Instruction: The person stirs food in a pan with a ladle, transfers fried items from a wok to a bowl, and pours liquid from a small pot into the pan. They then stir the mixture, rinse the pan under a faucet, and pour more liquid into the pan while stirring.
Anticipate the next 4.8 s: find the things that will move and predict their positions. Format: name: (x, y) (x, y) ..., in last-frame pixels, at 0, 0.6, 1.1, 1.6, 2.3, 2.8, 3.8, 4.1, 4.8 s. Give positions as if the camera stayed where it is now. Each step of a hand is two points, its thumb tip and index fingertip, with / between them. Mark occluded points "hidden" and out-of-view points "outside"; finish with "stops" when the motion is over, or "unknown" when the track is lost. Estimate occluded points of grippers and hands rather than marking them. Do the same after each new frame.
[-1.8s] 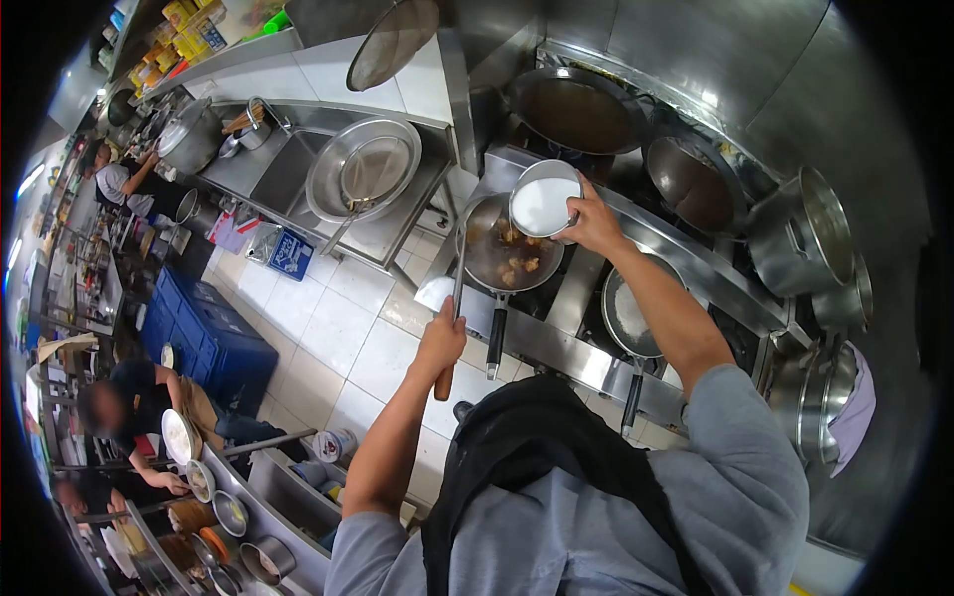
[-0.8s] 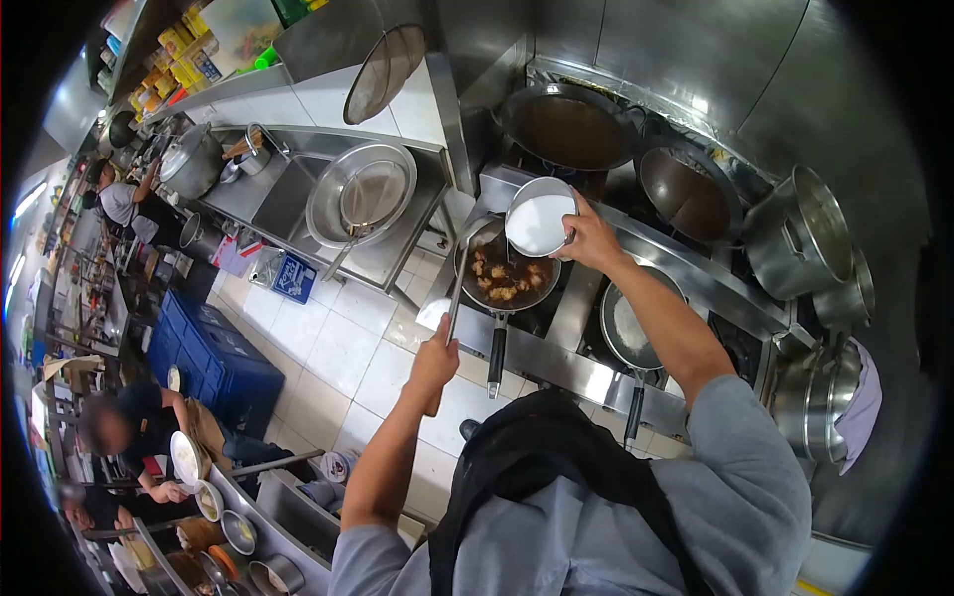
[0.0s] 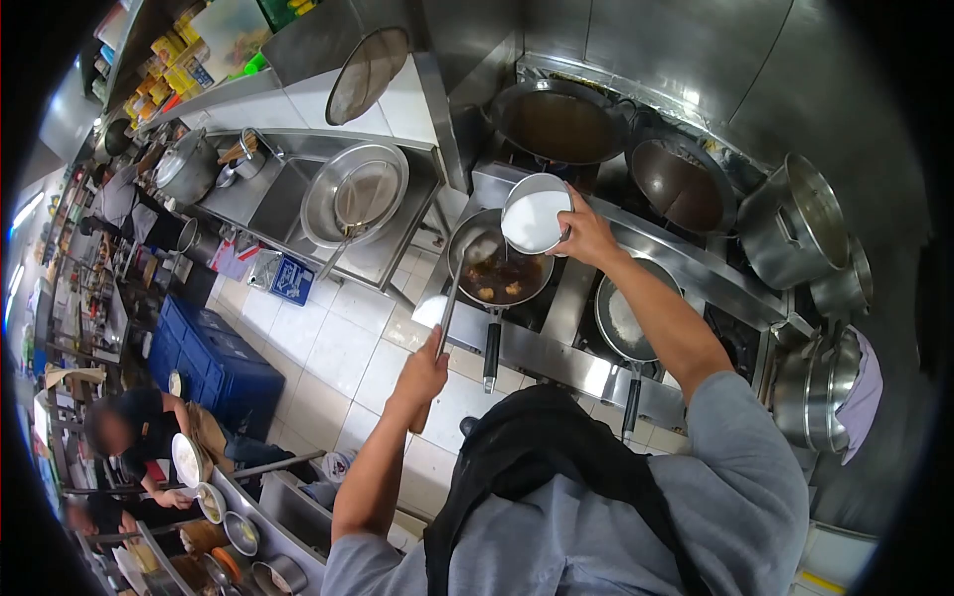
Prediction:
metal ladle with wooden handle: (447, 316) (476, 329) (462, 334) (491, 319) (457, 318) (473, 338) (490, 322) (451, 331) (478, 323)
left hand: (444, 356)/(435, 323) (479, 350)/(469, 334) (463, 374)/(455, 350) (496, 327)/(496, 323) (464, 352)/(454, 327) (477, 363)/(475, 340) (486, 357)/(482, 337) (449, 375)/(439, 348) (474, 365)/(467, 344)
right hand: (556, 253)/(569, 232) (550, 256)/(566, 236) (548, 255)/(562, 233) (551, 245)/(552, 213) (565, 238)/(561, 216) (565, 246)/(562, 223) (552, 251)/(568, 232) stops

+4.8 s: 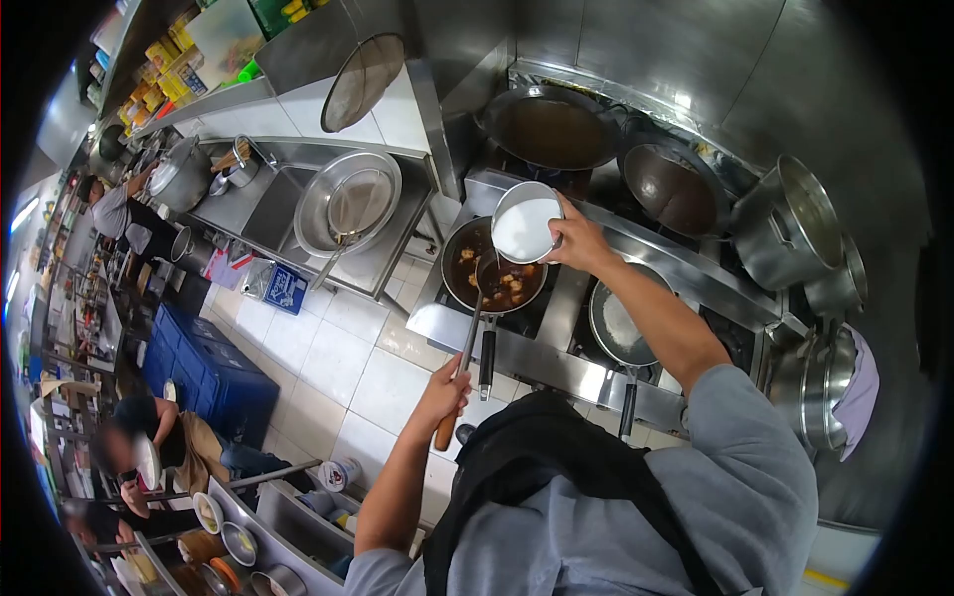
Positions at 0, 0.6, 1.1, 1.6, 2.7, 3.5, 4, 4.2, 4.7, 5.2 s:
metal ladle with wooden handle: (473, 331) (474, 315) (455, 332) (493, 326) (471, 328) (495, 319) (469, 320) (479, 327) (484, 344) (478, 328)
small steel pot of white liquid: (528, 223) (531, 222) (532, 223) (527, 223) (534, 224) (559, 237) (597, 275) (603, 282) (608, 279) (594, 274)
left hand: (469, 373)/(462, 352) (481, 349)/(468, 329) (449, 382)/(441, 354) (502, 341)/(509, 326) (469, 353)/(465, 341) (498, 351)/(486, 330) (473, 361)/(460, 337) (480, 368)/(470, 345) (483, 367)/(481, 345) (483, 363)/(472, 337)
right hand: (548, 260)/(562, 240) (549, 260)/(564, 239) (550, 261)/(564, 239) (547, 249)/(557, 229) (551, 261)/(567, 241) (568, 275)/(594, 263) (602, 316)/(626, 308) (607, 324)/(632, 316) (620, 326)/(620, 319) (612, 307)/(634, 302)

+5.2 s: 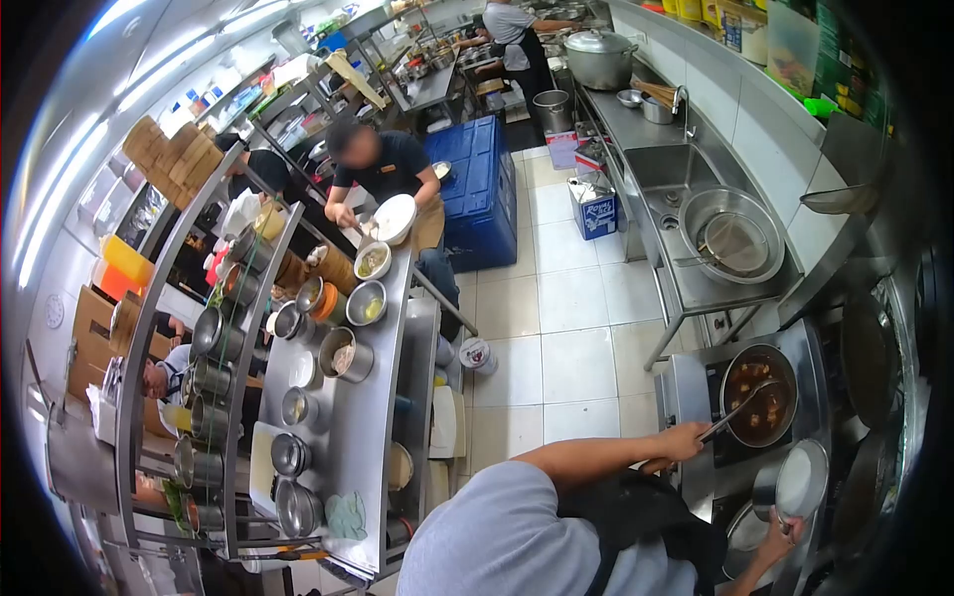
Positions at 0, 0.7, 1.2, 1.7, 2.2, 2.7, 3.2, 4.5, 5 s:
metal ladle with wooden handle: (721, 422) (710, 412) (714, 417) (715, 419) (713, 419) (716, 416) (715, 418) (715, 396) (709, 394)
small steel pot of white liquid: (794, 481) (797, 498) (795, 516) (809, 464) (817, 410) (814, 401) (815, 400) (794, 519) (792, 521)
left hand: (697, 444)/(710, 421) (680, 431)/(692, 411) (681, 436)/(694, 418) (684, 438)/(695, 419) (687, 438)/(696, 419) (687, 437)/(697, 417) (687, 436)/(696, 419) (683, 418)/(696, 398) (676, 415)/(691, 396)
right hand: (775, 513)/(784, 526) (763, 523)/(776, 537) (764, 535)/(773, 553) (781, 497)/(796, 508) (799, 442)/(815, 443) (797, 434)/(814, 437) (799, 433)/(817, 437) (759, 541)/(770, 556) (756, 541)/(767, 559)

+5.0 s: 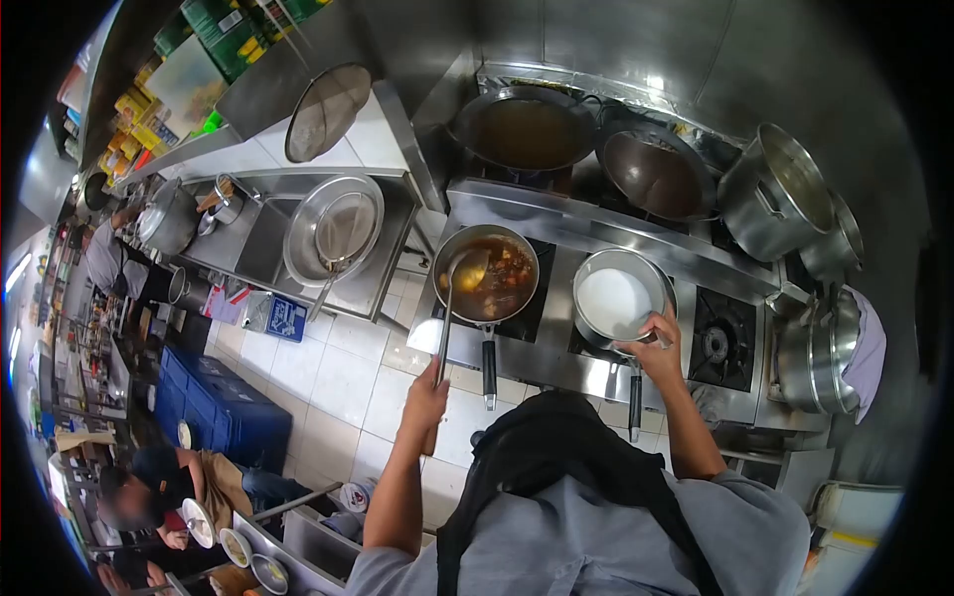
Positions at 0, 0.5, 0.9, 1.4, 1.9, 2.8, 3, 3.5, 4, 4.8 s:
metal ladle with wooden handle: (444, 340) (443, 350) (468, 352) (473, 344) (451, 318) (431, 320) (449, 344) (456, 369) (471, 367) (470, 347)
small steel pot of white liquid: (619, 298) (610, 295) (615, 295) (609, 293) (605, 294) (551, 245) (545, 218) (533, 214) (550, 229) (537, 227)
left hand: (447, 383)/(438, 359) (443, 395)/(435, 369) (467, 394)/(460, 369) (470, 392)/(461, 367) (458, 358)/(444, 340) (422, 362)/(423, 333) (452, 377)/(445, 356) (473, 386)/(477, 390) (473, 370)/(478, 373) (474, 381)/(466, 361)
right hand: (617, 347)/(646, 336) (613, 342)/(641, 334) (614, 339)/(644, 334) (614, 337)/(638, 331) (609, 340)/(635, 331) (571, 285)/(579, 256) (572, 239)/(570, 227) (566, 230)/(558, 223) (579, 272)/(577, 253) (555, 259)/(573, 240)

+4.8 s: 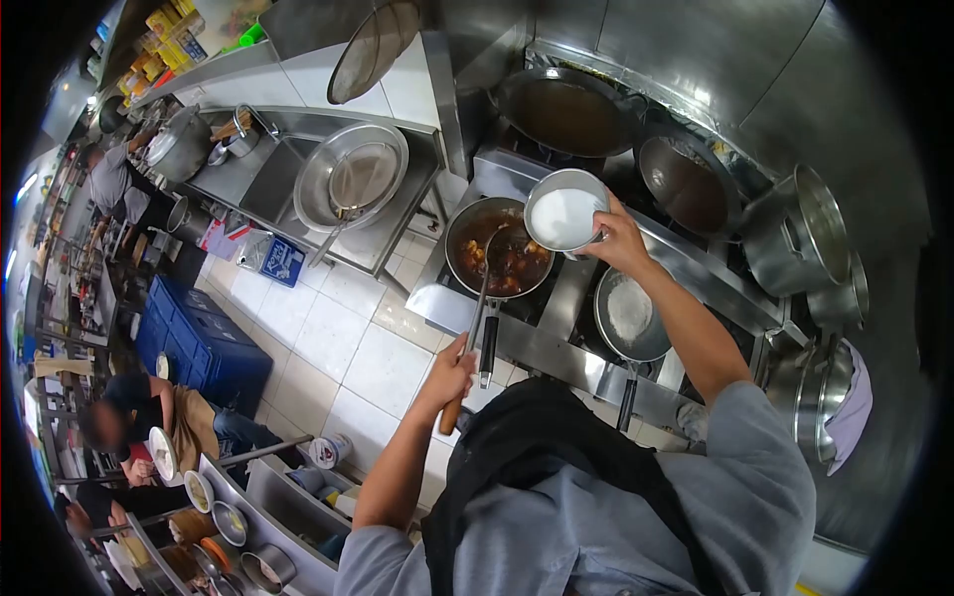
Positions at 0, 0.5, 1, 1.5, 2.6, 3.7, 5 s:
metal ladle with wooden handle: (475, 320) (476, 319) (469, 322) (474, 328) (451, 306) (489, 311) (447, 322)
small steel pot of white liquid: (568, 212) (542, 203) (539, 203) (567, 213) (714, 378) (732, 407) (663, 354)
left hand: (474, 356)/(468, 334) (474, 354)/(468, 333) (465, 359)/(463, 337) (471, 363)/(467, 341) (442, 353)/(440, 328) (491, 342)/(483, 317) (437, 361)/(436, 335)
right hand: (580, 247)/(602, 232) (560, 239)/(578, 220) (558, 237)/(574, 219) (577, 256)/(603, 245) (698, 416)/(712, 429) (715, 448)/(732, 450) (649, 405)/(675, 409)

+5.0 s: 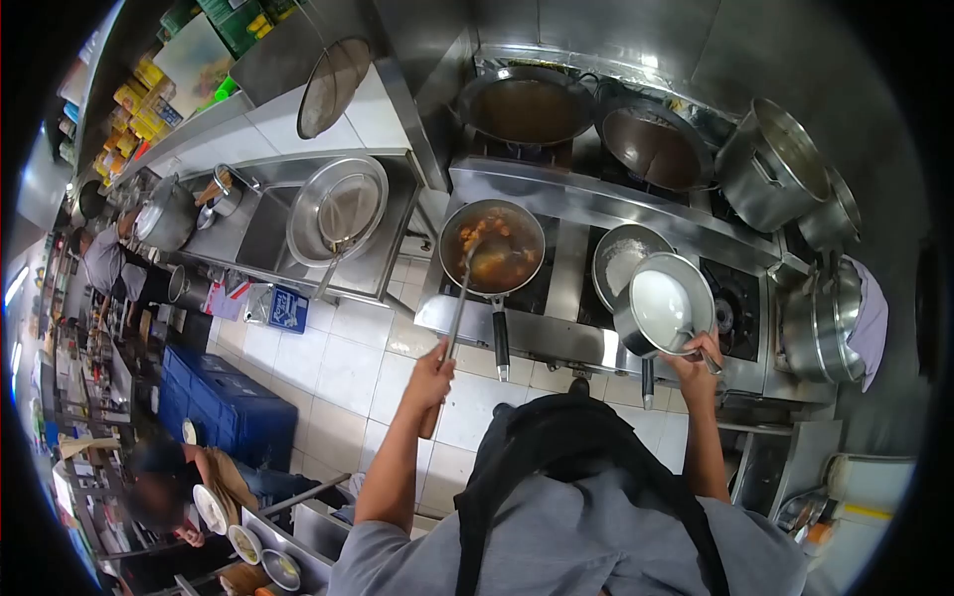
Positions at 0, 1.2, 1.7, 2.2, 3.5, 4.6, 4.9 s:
metal ladle with wooden handle: (455, 325) (475, 288) (465, 305) (436, 258) (487, 314) (476, 327) (470, 315)
small steel pot of white liquid: (665, 304) (667, 284) (673, 293) (677, 295) (638, 263) (530, 194) (523, 195)
left hand: (454, 364)/(448, 339) (484, 322)/(468, 306) (430, 350)/(447, 323) (417, 287)/(419, 262) (492, 344)/(478, 328) (475, 351)/(473, 336) (475, 336)/(468, 318)
right hand: (664, 357)/(691, 354) (671, 335)/(698, 324) (675, 340)/(698, 333) (675, 344)/(700, 334) (648, 311)/(674, 298) (551, 228)/(568, 205) (544, 228)/(561, 204)

